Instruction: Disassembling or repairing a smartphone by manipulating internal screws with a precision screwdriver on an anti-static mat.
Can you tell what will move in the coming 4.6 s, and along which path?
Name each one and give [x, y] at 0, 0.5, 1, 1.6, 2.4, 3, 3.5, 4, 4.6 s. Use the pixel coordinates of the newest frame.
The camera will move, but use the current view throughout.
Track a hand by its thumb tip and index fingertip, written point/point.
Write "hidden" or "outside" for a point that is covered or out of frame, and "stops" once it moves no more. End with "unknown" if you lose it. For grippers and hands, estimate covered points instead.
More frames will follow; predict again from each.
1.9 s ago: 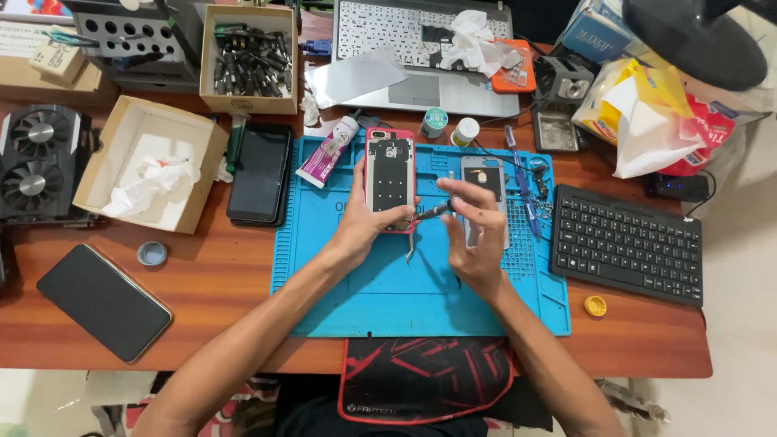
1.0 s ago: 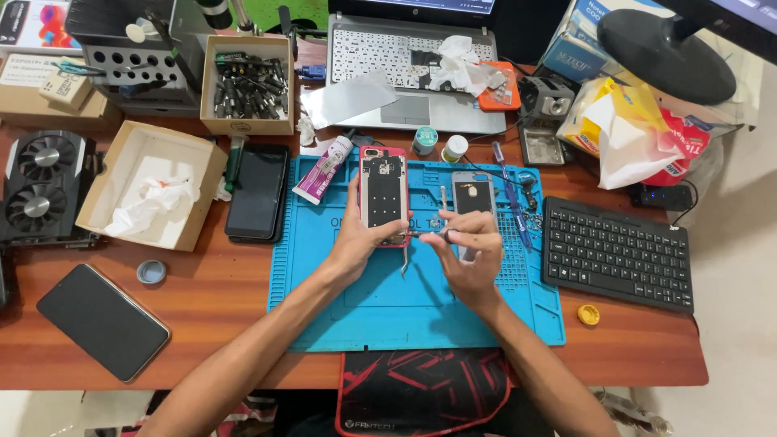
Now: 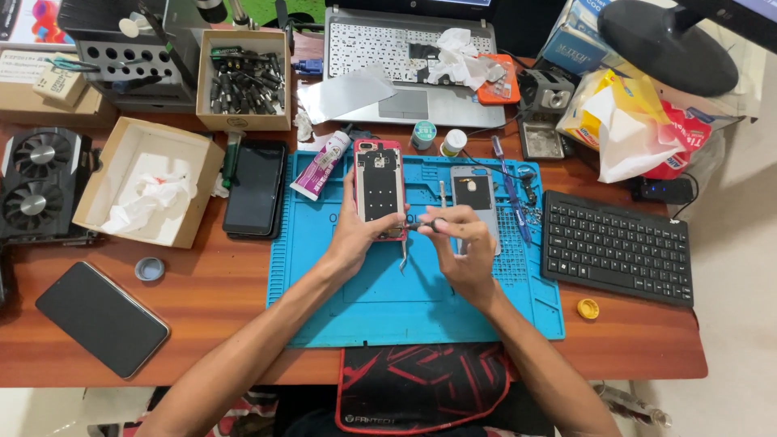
red opened smartphone: [379, 189] [379, 190] [393, 207] [403, 219] [394, 211] [397, 214] stops
dark precision screwdriver: [421, 225] [501, 176] [495, 187] [478, 188] [470, 200] [457, 212] [454, 214] [451, 210] [467, 204]
left hand: [405, 220]/[359, 161] [392, 201]/[362, 165] [402, 214]/[382, 179] [426, 231]/[424, 210] [411, 214]/[410, 208] [414, 221]/[412, 214] [417, 224]/[414, 218] stops
right hand: [422, 220]/[434, 221] [511, 167]/[536, 158] [501, 168]/[516, 151] [499, 176]/[527, 169] [487, 192]/[519, 185] [470, 209]/[500, 205] [472, 211]/[500, 204] [460, 212]/[487, 197] [482, 204]/[509, 198]

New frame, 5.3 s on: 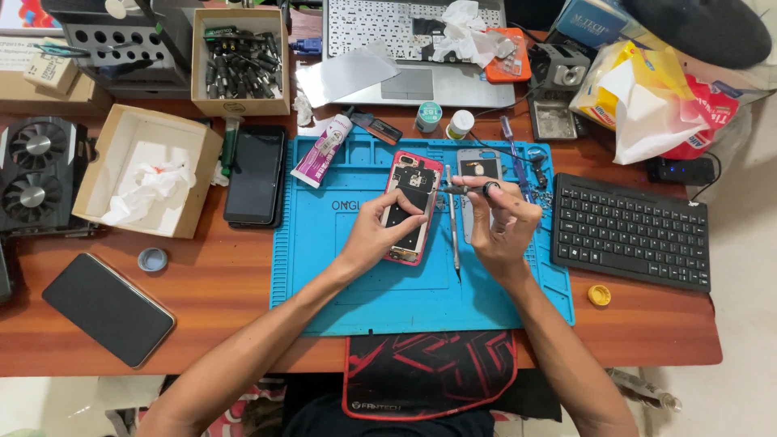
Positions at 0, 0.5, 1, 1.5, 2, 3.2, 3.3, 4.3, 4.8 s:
red opened smartphone: [409, 208] [410, 209] [410, 210] [412, 213] [412, 212] [423, 225] [428, 232] stops
dark precision screwdriver: [465, 189] [464, 189] [466, 192] [467, 193] [468, 189] [484, 190] [480, 189] [484, 185] [501, 175]
left hand: [428, 218]/[425, 211] [429, 220]/[425, 212] [431, 221]/[427, 212] [431, 218]/[430, 214] [429, 215]/[427, 213] [424, 225]/[416, 166] [431, 232]/[433, 185] [432, 239]/[436, 197] [429, 234]/[430, 188]
right hand: [470, 192]/[494, 186] [473, 187]/[490, 185] [469, 190]/[497, 190] [470, 189]/[497, 187] [478, 186]/[508, 174] [499, 192]/[532, 186] [487, 191]/[517, 189] [496, 184]/[515, 184] [508, 176]/[545, 169]

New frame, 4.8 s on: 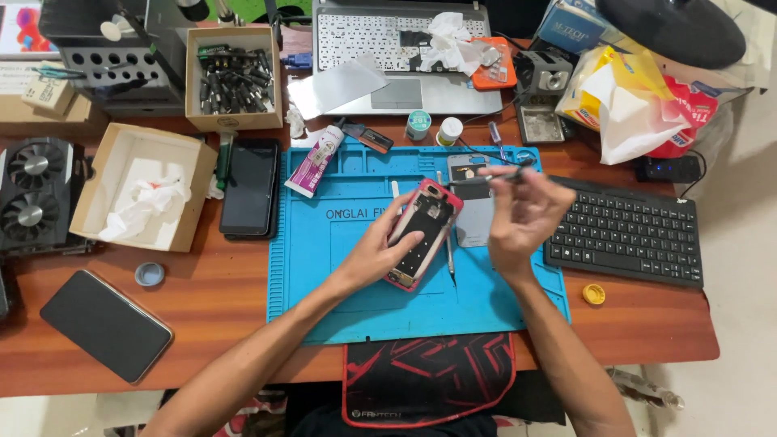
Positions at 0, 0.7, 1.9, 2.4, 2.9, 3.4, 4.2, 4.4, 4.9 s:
red opened smartphone: [421, 234] [405, 221] [404, 219] [403, 219] [409, 226] [413, 228] [414, 229] [412, 228] [402, 216]
dark precision screwdriver: [488, 178] [494, 171] [461, 193] [473, 190] [456, 201] [453, 201] [453, 207] [451, 197] [468, 197]
left hand: [421, 239]/[421, 193] [411, 216]/[419, 195] [420, 222]/[422, 215] [423, 226]/[422, 222] [428, 233]/[429, 228] [431, 234]/[432, 232] [430, 240]/[432, 237] [431, 238]/[432, 234] [422, 230]/[419, 218]
right hand: [495, 179]/[530, 171] [506, 158]/[523, 141] [482, 186]/[507, 165] [492, 179]/[525, 163] [460, 205]/[484, 196] [460, 201]/[476, 197] [450, 205]/[474, 202] [454, 195]/[473, 187] [486, 192]/[521, 178]

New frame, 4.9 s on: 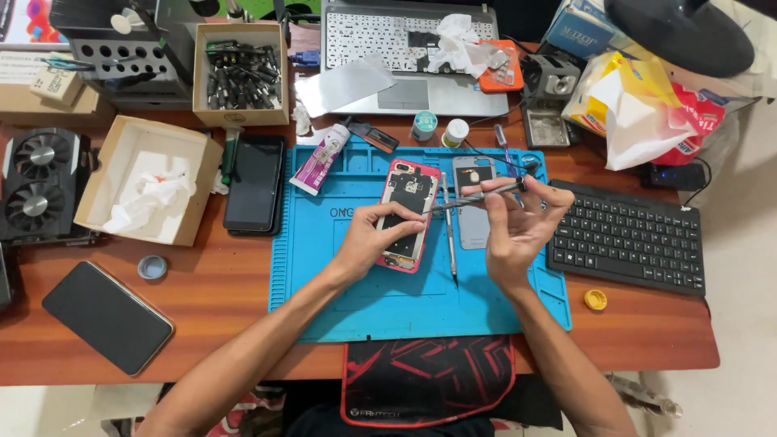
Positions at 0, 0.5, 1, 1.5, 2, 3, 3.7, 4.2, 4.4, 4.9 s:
dark precision screwdriver: [474, 198] [465, 202] [459, 208] [464, 206] [468, 206] [463, 209] [478, 192] [477, 192] [481, 190] [484, 185]
left hand: [427, 230]/[424, 218] [425, 228]/[421, 218] [429, 234]/[428, 223] [426, 224]/[425, 216] [422, 220]/[422, 214] [417, 217]/[417, 213] [429, 230]/[428, 226] [430, 232]/[430, 228] [431, 235]/[432, 232] [433, 235]/[433, 233]
right hand: [492, 194]/[528, 181] [478, 202]/[511, 180] [469, 204]/[500, 185] [477, 198]/[510, 182] [484, 201]/[515, 189] [475, 208]/[507, 204] [491, 194]/[511, 192] [488, 195]/[506, 194] [493, 190]/[511, 188] [485, 182]/[505, 180]

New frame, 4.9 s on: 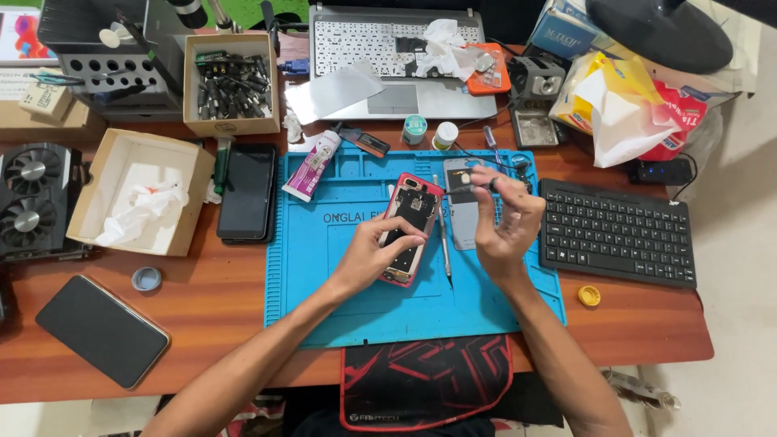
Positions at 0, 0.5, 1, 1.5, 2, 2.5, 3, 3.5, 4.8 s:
red opened smartphone: [408, 229] [397, 216] [395, 214] [391, 211] [393, 213] [401, 221] [387, 204] [382, 200] [381, 200]
dark precision screwdriver: [474, 186] [472, 189] [455, 200] [463, 196] [449, 210] [464, 203] [435, 230] [420, 232] [425, 238]
left hand: [426, 237]/[426, 235] [420, 230]/[419, 219] [419, 230]/[415, 218] [415, 221]/[415, 212] [412, 222]/[413, 214] [408, 212]/[413, 225] [368, 189]/[376, 202] [366, 189]/[373, 203] [374, 191]/[373, 200]
right hand: [475, 183]/[494, 181] [488, 188]/[525, 174] [471, 196]/[508, 172] [478, 190]/[516, 169] [455, 210]/[485, 197] [473, 206]/[505, 206] [438, 234]/[466, 228] [422, 236]/[440, 228] [414, 241]/[437, 239]

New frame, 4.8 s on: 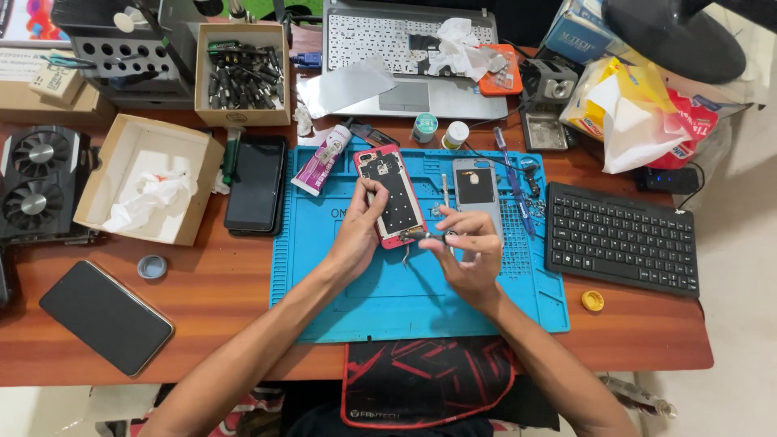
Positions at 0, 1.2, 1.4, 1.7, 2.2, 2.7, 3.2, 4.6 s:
dark precision screwdriver: [435, 237] [423, 229] [415, 235] [419, 221] [452, 204] [453, 203] [454, 208] [464, 210]
left hand: [384, 187]/[383, 197] [395, 197]/[390, 202] [395, 198]/[391, 202] [399, 198]/[397, 202] [408, 206]/[404, 207] [410, 209]/[406, 209] [410, 213]/[409, 212] [413, 214]/[414, 207]
right hand: [423, 239]/[448, 238] [412, 231]/[422, 230] [405, 240]/[413, 240] [415, 228]/[424, 218] [465, 207]/[499, 200] [466, 207]/[501, 197] [467, 209]/[503, 203] [482, 213]/[516, 213]

